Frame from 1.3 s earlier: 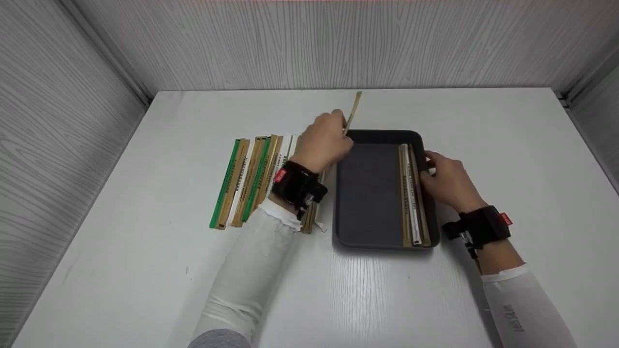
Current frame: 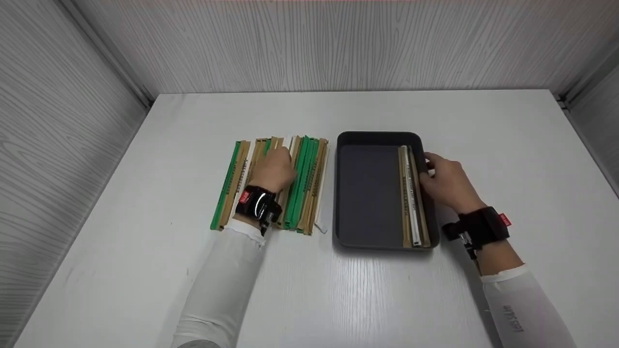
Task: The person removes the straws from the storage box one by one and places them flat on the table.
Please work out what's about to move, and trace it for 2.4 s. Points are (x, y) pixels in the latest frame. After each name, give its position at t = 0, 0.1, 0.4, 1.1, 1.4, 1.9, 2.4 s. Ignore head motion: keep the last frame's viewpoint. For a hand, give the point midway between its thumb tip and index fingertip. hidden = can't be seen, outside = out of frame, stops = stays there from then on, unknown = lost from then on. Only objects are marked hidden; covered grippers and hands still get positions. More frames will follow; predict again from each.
brown paper-wrapped straw: (404, 196) (404, 196) (404, 196) (404, 196) (405, 197) (379, 191) (375, 175)
left hand: (285, 167) (285, 165) (303, 148) (398, 169) (398, 175) (385, 175) (380, 164)

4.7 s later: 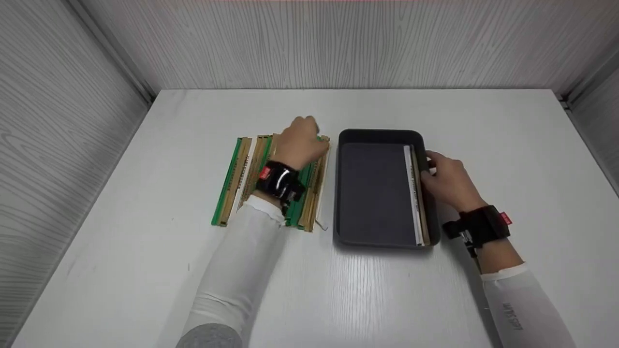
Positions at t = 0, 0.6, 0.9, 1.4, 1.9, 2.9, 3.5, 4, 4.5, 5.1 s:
white paper-wrapped straw: (413, 194) (413, 194) (413, 194) (386, 185) (382, 159) (263, 168) (263, 178) stops
brown paper-wrapped straw: (421, 195) (421, 195) (421, 195) (421, 195) (421, 195) (421, 195) (421, 195) (421, 195) (419, 197) (385, 192)
left hand: (314, 140) (400, 170) (406, 175) (387, 176) (381, 155) (265, 159) (273, 154) (373, 157) (408, 180) (395, 181)

